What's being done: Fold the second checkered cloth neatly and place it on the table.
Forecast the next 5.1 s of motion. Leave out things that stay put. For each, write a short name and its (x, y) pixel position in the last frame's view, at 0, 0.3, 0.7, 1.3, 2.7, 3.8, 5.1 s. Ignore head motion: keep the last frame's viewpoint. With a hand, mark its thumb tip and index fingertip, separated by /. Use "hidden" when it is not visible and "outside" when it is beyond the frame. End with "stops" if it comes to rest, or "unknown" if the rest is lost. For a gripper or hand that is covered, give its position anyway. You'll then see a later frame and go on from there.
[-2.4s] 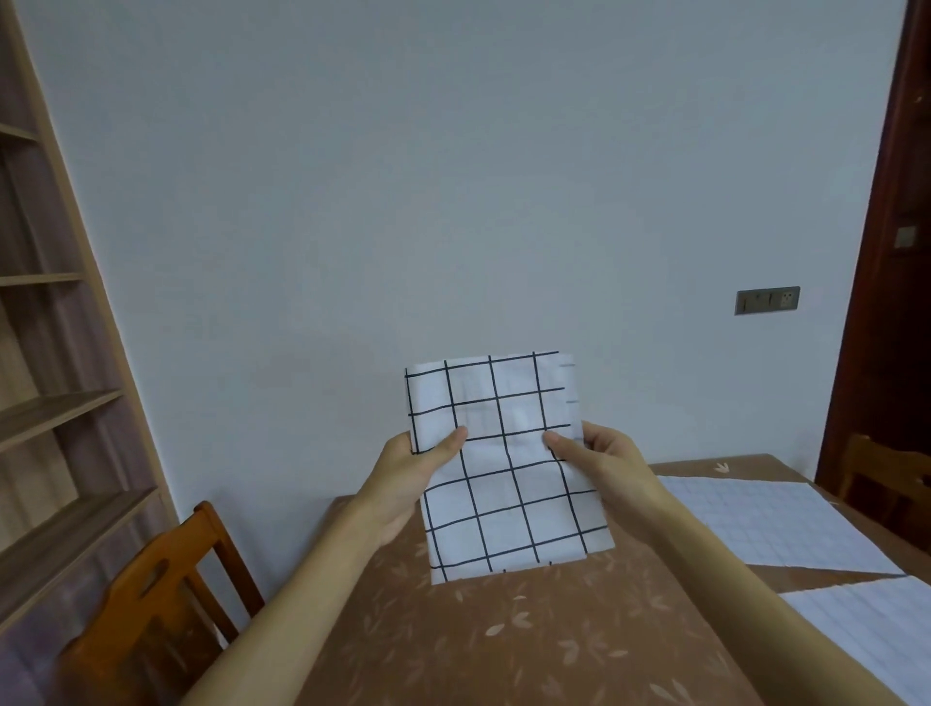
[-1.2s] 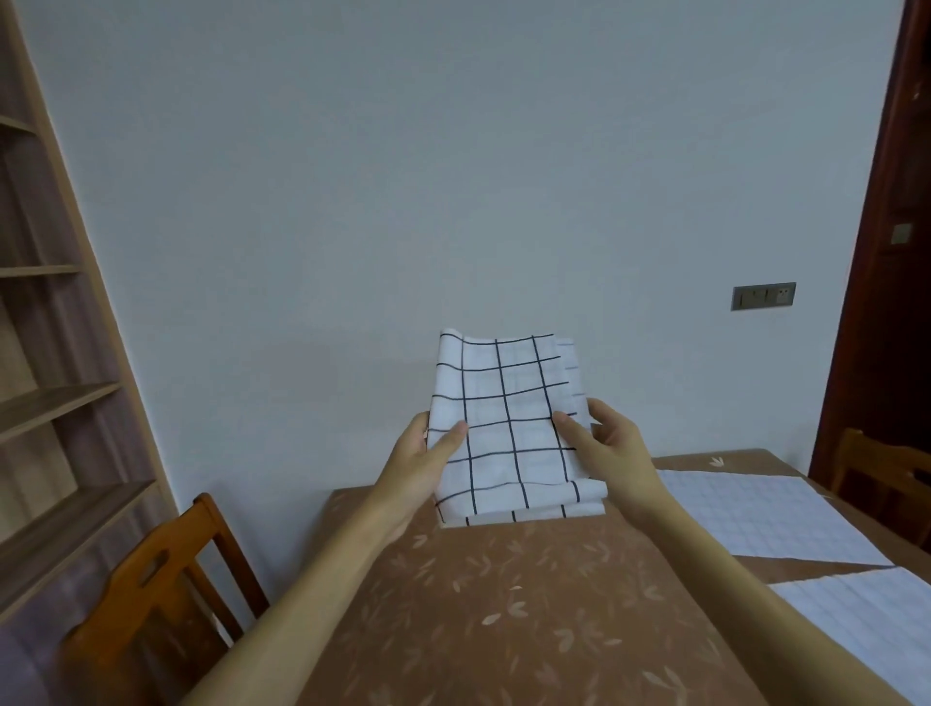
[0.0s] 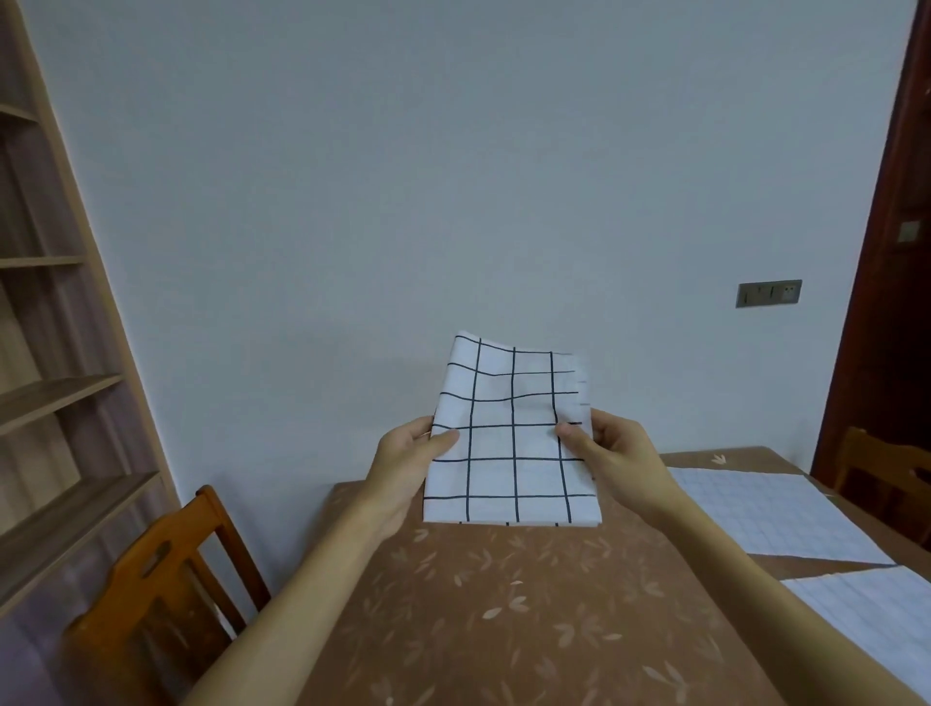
white checkered cloth: (512, 434) (516, 422) (511, 478) (479, 464) (504, 561) (656, 662) (321, 591)
left hand: (457, 434)/(463, 423) (445, 435)/(460, 417) (426, 431)/(442, 448) (422, 433)/(409, 417) (484, 581)/(476, 563) (624, 684)/(617, 690) (324, 616)/(318, 614)
right hand: (559, 422)/(556, 439) (569, 426)/(550, 421) (588, 431)/(561, 450) (528, 450)/(523, 443) (509, 570)/(501, 571) (707, 633)/(697, 654) (343, 606)/(341, 626)

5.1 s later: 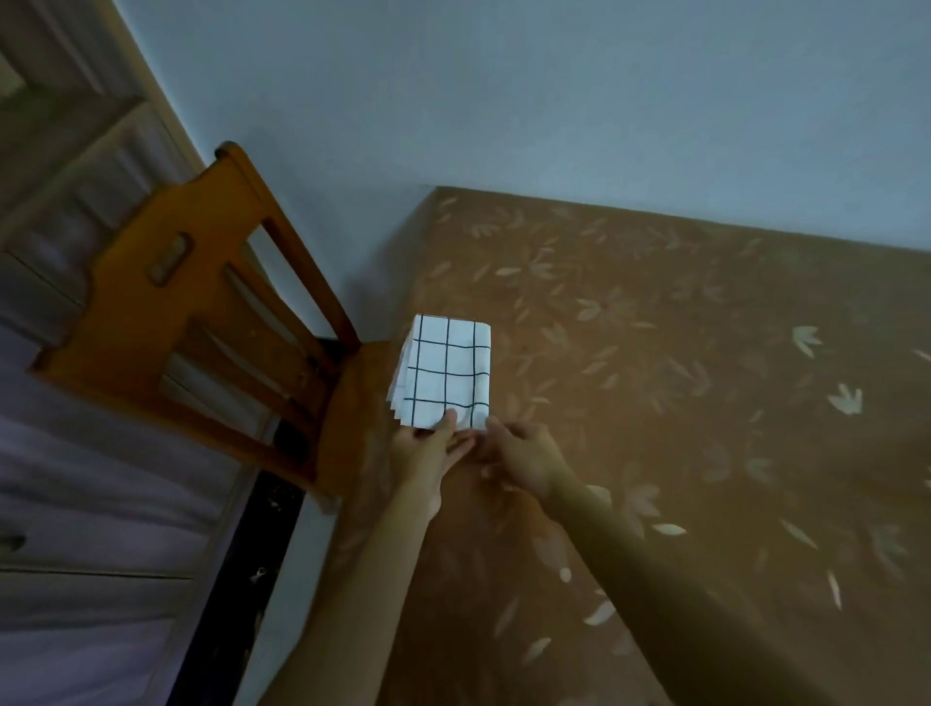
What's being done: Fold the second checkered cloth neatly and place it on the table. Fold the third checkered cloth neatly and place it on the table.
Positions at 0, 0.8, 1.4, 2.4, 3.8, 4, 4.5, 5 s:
left hand: (456, 420)/(440, 406) (651, 666)/(617, 642) outside outside outside outside outside outside
right hand: (490, 418)/(481, 438) (815, 689)/(787, 657) unknown

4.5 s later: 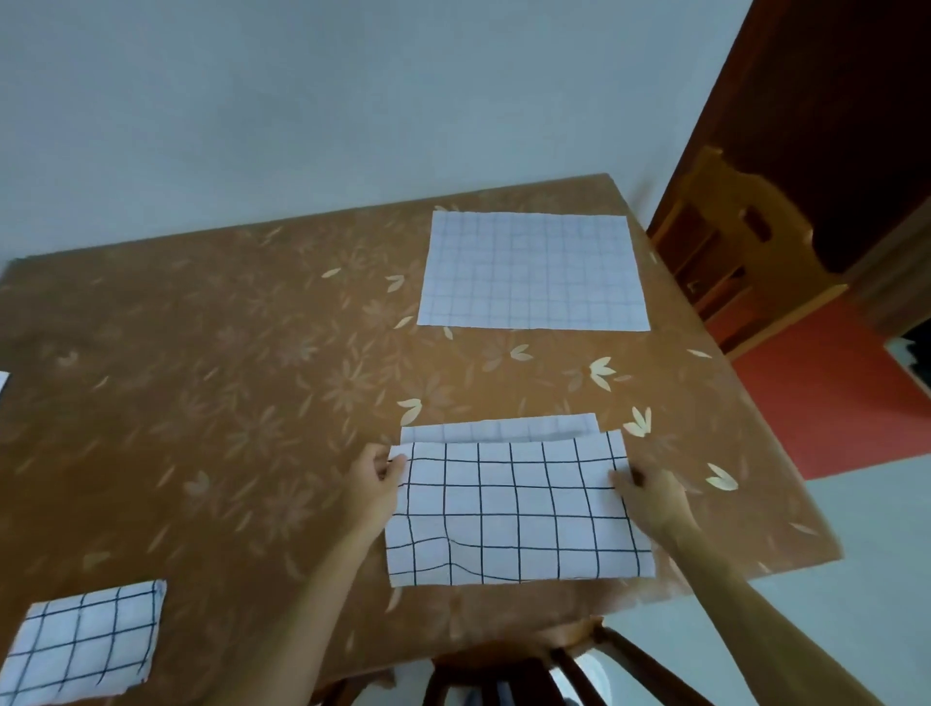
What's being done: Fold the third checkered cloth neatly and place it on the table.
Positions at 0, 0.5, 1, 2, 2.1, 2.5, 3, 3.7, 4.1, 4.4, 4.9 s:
white checkered cloth: (516, 505) (519, 521) (501, 515) (498, 339) (504, 326) (515, 264) (487, 273) (515, 259) (538, 321) (532, 280) (537, 270)
left hand: (404, 456)/(398, 458) (414, 434)/(401, 438) (426, 553)/(398, 546) (466, 294)/(355, 265) (528, 325)/(446, 321) (546, 282)/(528, 258) (516, 220)/(498, 188) (535, 223)/(438, 228) outside (805, 226)/(783, 216) (741, 273)/(623, 172)
right hand: (616, 473)/(622, 491) (598, 444)/(605, 447) (591, 534)/(617, 517) (742, 332)/(817, 428) (839, 286)/(763, 369) outside/(907, 146) outside outside outside outside (919, 288)/(852, 264)

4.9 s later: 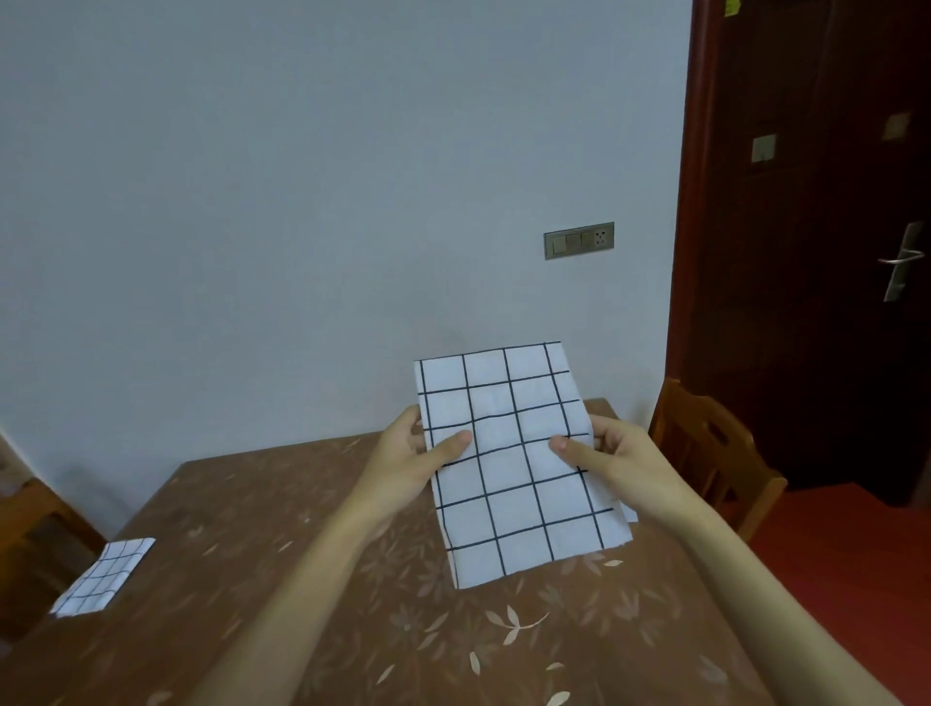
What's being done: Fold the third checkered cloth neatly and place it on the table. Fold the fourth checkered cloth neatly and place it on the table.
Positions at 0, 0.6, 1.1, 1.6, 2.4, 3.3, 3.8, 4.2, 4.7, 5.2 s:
white checkered cloth: (516, 463) (512, 464) (515, 466) (511, 486) (488, 471) (471, 639) outside outside outside outside
left hand: (471, 433)/(456, 404) (443, 450)/(437, 412) (454, 463)/(453, 445) (488, 459)/(493, 450) (442, 477)/(455, 465) (442, 620)/(446, 611) outside outside (508, 705)/(505, 697) outside
right hand: (558, 441)/(542, 434) (552, 427)/(584, 360) (542, 445)/(540, 439) (532, 452)/(539, 439) (521, 472)/(503, 450) (505, 637)/(488, 639) (535, 686)/(544, 674) (530, 688)/(537, 661) (609, 690)/(612, 679) outside

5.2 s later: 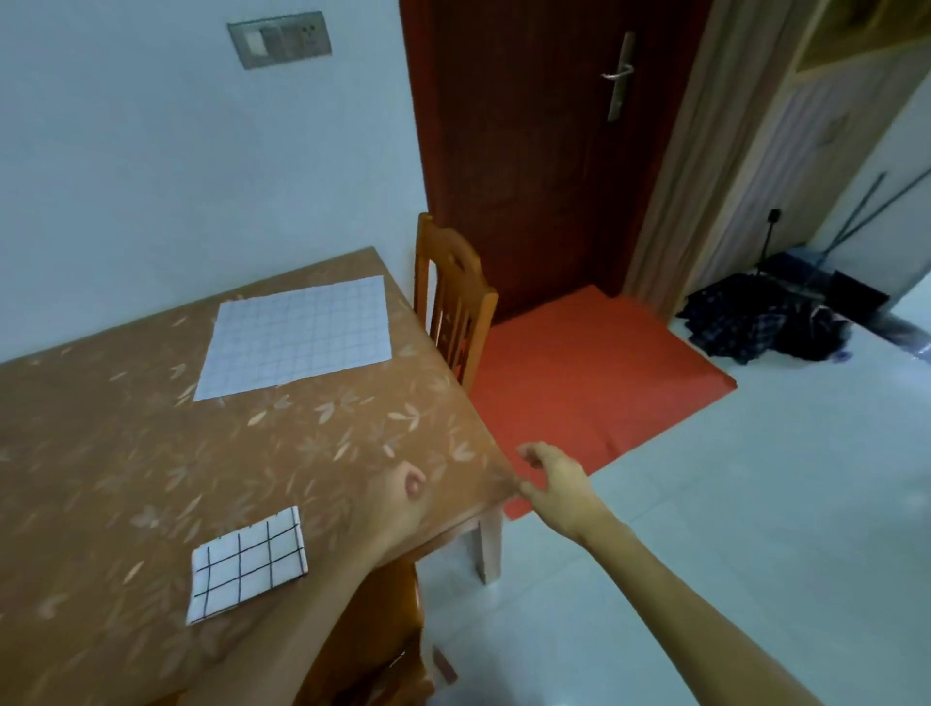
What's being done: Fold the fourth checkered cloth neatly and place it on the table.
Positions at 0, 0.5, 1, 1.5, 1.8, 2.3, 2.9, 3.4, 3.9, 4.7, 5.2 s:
white checkered cloth: (298, 335) (298, 335) (298, 335) (298, 335) (298, 335) (298, 335) (308, 332) (316, 335) (275, 278) (180, 169) (175, 150)
left hand: (428, 486)/(427, 485) (494, 413)/(489, 410) (435, 350)/(426, 360) (451, 318)/(454, 318) (416, 316)/(417, 325) (398, 337)/(382, 338) (367, 329)/(374, 334) (317, 277)/(330, 286) (249, 185)/(240, 186) outside outside
right hand: (523, 482)/(520, 454) (583, 414)/(579, 393) (502, 341)/(493, 327) (504, 274)/(486, 263) (456, 263)/(443, 258) (409, 283)/(400, 284) (395, 288)/(372, 289) (365, 266)/(360, 268) (294, 148)/(289, 146) outside outside

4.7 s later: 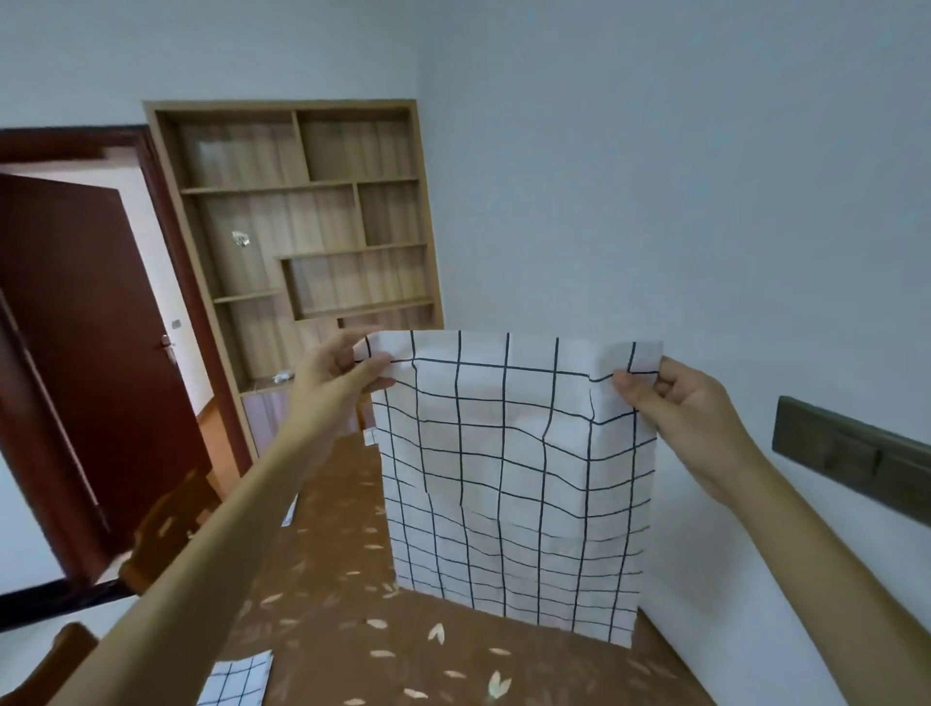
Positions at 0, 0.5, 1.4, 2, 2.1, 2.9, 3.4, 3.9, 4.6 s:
white checkered cloth: (509, 480) (536, 464) (502, 568) (424, 567) (426, 567) (458, 542) (490, 532) (577, 591) (507, 544)
left hand: (387, 360)/(387, 333) (359, 332)/(351, 323) (405, 456)/(411, 445) (364, 418)/(370, 404) (359, 420)/(365, 407) (358, 473)/(357, 436) (352, 490)/(346, 471) (546, 530)/(539, 500) (449, 444)/(460, 437)
right hand: (619, 373)/(607, 360) (623, 310)/(614, 310) (599, 479)/(664, 445) (502, 576)/(496, 538) (512, 564)/(507, 534) (588, 516)/(586, 467) (596, 464)/(595, 457) (514, 461)/(510, 458) (601, 473)/(595, 486)

